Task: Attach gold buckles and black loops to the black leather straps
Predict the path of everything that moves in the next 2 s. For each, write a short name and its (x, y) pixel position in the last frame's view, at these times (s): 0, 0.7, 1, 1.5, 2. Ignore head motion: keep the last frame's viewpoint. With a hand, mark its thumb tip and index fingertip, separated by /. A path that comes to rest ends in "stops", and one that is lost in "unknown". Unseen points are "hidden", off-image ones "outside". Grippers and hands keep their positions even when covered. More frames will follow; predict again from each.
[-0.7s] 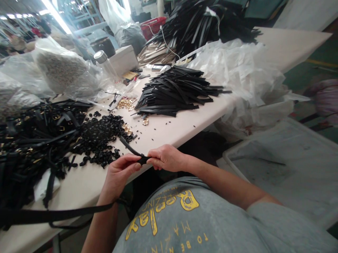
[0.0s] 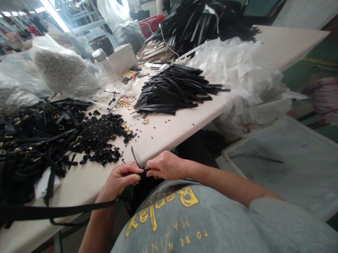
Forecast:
black leather strap with buckle: (138, 164) (133, 162) (135, 158) (133, 154) (129, 160)
small black loop: (144, 173) (142, 170) (141, 167) (145, 166) (142, 165)
left hand: (140, 178)/(141, 175) (139, 174)/(136, 170) (140, 171)/(137, 167) (143, 170)/(143, 167) (134, 166)/(136, 166)
right hand: (146, 176)/(154, 176) (145, 171)/(151, 172) (143, 170)/(148, 172) (148, 170)/(144, 174) (144, 170)/(143, 173)

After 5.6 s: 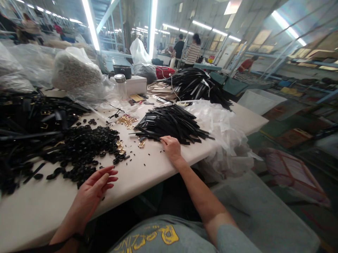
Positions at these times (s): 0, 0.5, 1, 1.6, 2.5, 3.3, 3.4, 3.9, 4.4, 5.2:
black leather strap: hidden (128, 183) (138, 186) (137, 197) (133, 199) (132, 198) (132, 198) (129, 199) (137, 196) (148, 178)
left hand: (111, 174)/(112, 169) (112, 175)/(113, 168) (111, 189)/(113, 176) (130, 191)/(129, 183) (130, 204)/(130, 198) (116, 195)/(119, 204) (121, 199)/(121, 206) (124, 200)/(124, 210) (99, 177)/(100, 177) (117, 160)/(114, 163)
right hand: (161, 141)/(159, 140) (145, 186)/(144, 192) (163, 178)/(152, 176) (140, 194)/(134, 190) (135, 202)/(135, 204) (139, 199)/(140, 203) (137, 200)/(138, 202) (131, 201)/(131, 204) (139, 196)/(140, 200) (149, 178)/(149, 182)

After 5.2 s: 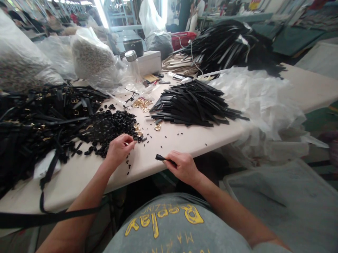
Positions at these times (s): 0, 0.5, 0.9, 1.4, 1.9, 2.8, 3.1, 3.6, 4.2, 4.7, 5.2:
black leather strap: (165, 160) (153, 154) (151, 161) (145, 178) (150, 170) (148, 177) (150, 172) (149, 169) (151, 169) (157, 166) (159, 161)
small black loop: (128, 144) (139, 152) (141, 159) (137, 179) (142, 172) (145, 179) (147, 171) (145, 170) (150, 169) (158, 166) hidden
left hand: (135, 142)/(133, 144) (137, 155)/(134, 156) (142, 163)/(139, 156) (139, 179)/(138, 176) (142, 172)/(141, 170) (145, 175)/(144, 176) (146, 172)/(143, 166) (152, 175)/(152, 169) (146, 169)/(144, 173) (147, 162)/(144, 168) (153, 159)/(152, 164)
right hand: (166, 160)/(166, 164) (152, 155)/(155, 159) (152, 162)/(156, 166) (149, 180)/(152, 182) (152, 171)/(152, 171) (150, 180)/(153, 180) (150, 172)/(155, 175) (156, 172)/(149, 163) (153, 175)/(156, 180) (154, 170)/(153, 162) (157, 164)/(160, 164)

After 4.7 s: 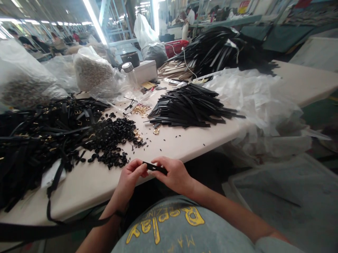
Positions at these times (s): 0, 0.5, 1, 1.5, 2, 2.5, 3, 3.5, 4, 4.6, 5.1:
black leather strap: (157, 168) (158, 163) (167, 159) (167, 158) (160, 160) (157, 164) stops
gold buckle: hidden hidden hidden (149, 135) (143, 152) (146, 160) (152, 162) (146, 156) (149, 159) stops
left hand: (146, 165)/(145, 171) (152, 161)/(151, 167) (157, 134)/(157, 133) (152, 133)/(150, 135) (143, 153)/(141, 155) (145, 161)/(142, 165) (151, 165)/(148, 165) (144, 157)/(142, 160) (145, 159)/(143, 161) (146, 160)/(144, 164) (149, 162)/(146, 163)
right hand: (154, 173)/(153, 165) (156, 167)/(159, 166) (164, 161)/(166, 164) (164, 160)/(166, 161) (158, 162)/(160, 163) (157, 168)/(160, 169) (157, 168)/(160, 169) (155, 169)/(160, 169) (158, 167)/(161, 166) (158, 168)/(162, 169) (159, 167)/(157, 166)

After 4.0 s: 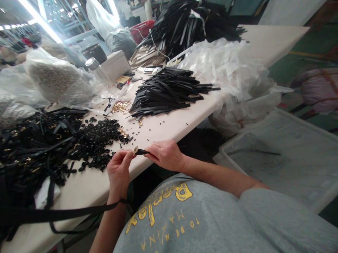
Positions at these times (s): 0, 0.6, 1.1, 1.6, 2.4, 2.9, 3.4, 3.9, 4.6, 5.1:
black leather strap: (145, 153) (144, 154) (145, 154) (145, 158) (136, 156) (139, 158) (139, 157) (143, 154) (140, 161) (139, 161)
gold buckle: (135, 151) (134, 155) (134, 153) (135, 156) (140, 158) (142, 161) (141, 159) (145, 154) (141, 162) (139, 160)
left hand: (131, 152)/(131, 155) (132, 153)/(132, 156) (135, 153)/(133, 156) (136, 156)/(134, 159) (138, 154)/(124, 142) (140, 156)/(138, 159) (137, 157)/(136, 155) (140, 160)/(143, 151) (127, 164)/(135, 158) (138, 161)/(135, 155)
right hand: (144, 155)/(149, 154) (144, 157)/(150, 156) (147, 156)/(145, 155) (147, 161)/(152, 164) (143, 161)/(146, 165) (142, 161)/(145, 163) (143, 161)/(146, 163) (145, 156)/(150, 158) (141, 163)/(150, 163) (143, 161)/(149, 161)

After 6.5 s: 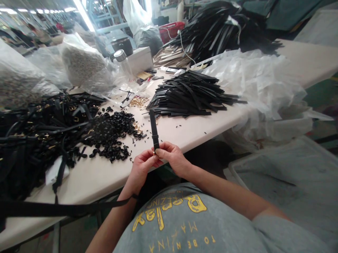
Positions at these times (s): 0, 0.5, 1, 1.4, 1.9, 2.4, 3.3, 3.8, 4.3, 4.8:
black leather strap: (154, 131) (150, 130) (149, 134) (149, 135) (151, 134) (148, 137) (145, 143) (148, 142) (148, 139) (140, 149)
small black loop: (155, 136) (154, 139) (154, 140) (153, 141) (154, 140) (151, 143) (149, 149) (150, 145) (151, 143) (147, 153)
small black loop: hidden hidden hidden hidden (139, 143) (145, 155) (155, 157) (158, 155) (157, 150) (153, 156)
left hand: (159, 156)/(159, 157) (134, 135)/(136, 133) (133, 135)/(134, 134) (134, 134)/(134, 132) (140, 144)/(136, 141) (145, 154)/(144, 152) (153, 160)/(151, 155) (158, 160)/(155, 156) (152, 157)/(153, 154) (147, 151)/(145, 150)
right hand: (155, 151)/(156, 152) (158, 152)/(161, 152) (157, 154)/(161, 154) (157, 155)/(161, 154) (156, 155)/(160, 153) (152, 160)/(156, 158) (156, 162)/(159, 163) (158, 160)/(154, 159) (156, 155)/(158, 155) (154, 160)/(156, 160)

